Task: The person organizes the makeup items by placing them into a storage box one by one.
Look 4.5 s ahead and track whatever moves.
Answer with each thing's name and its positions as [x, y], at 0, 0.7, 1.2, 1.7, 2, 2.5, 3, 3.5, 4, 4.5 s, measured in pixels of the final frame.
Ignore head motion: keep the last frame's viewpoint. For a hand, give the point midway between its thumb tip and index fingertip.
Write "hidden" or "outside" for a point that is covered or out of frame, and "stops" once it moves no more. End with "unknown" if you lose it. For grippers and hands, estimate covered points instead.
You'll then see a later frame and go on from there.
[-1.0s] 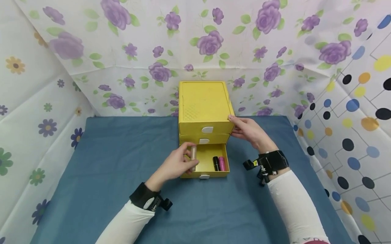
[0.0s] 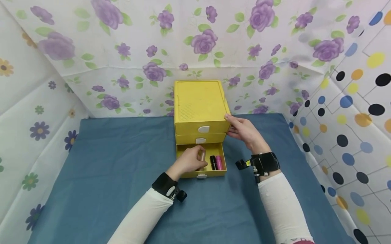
left hand: [204, 156] [206, 156] [208, 157] [207, 155] [204, 152] [177, 111] stops
right hand: [224, 117] [225, 117] [225, 117] [224, 117] [224, 117] [225, 117] [224, 117] [224, 117] [243, 136] [264, 162]

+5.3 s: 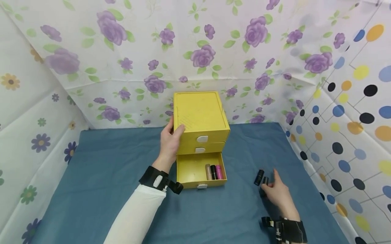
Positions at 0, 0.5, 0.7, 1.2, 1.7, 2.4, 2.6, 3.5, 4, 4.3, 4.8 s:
black lipstick with gold band: [265, 186] [264, 185] [252, 180] [214, 171] [189, 171] [180, 174] stops
right hand: [265, 175] [260, 174] [247, 170] [209, 163] [184, 164] [177, 169] [177, 168] [183, 162] [200, 160] [225, 164] [256, 166]

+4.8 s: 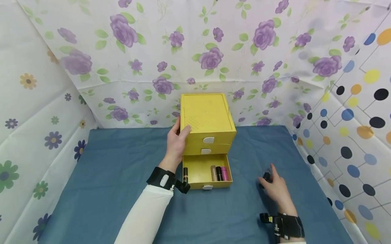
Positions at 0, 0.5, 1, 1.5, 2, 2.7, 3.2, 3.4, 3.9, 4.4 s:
black makeup tube with clear tip: [265, 179] [266, 178] [268, 178] [253, 176] [221, 169] [201, 169] [194, 174] [192, 174] stops
right hand: [262, 168] [265, 170] [263, 171] [248, 167] [216, 162] [196, 162] [188, 168] [187, 170] [187, 170] [193, 164]

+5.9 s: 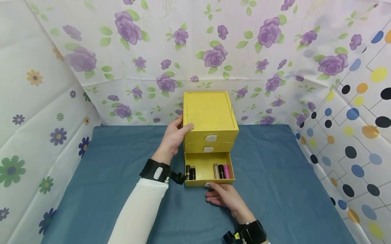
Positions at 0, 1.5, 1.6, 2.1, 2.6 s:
yellow drawer with white handle: [209, 169] [207, 156] stops
right hand: [206, 183] [204, 158] stops

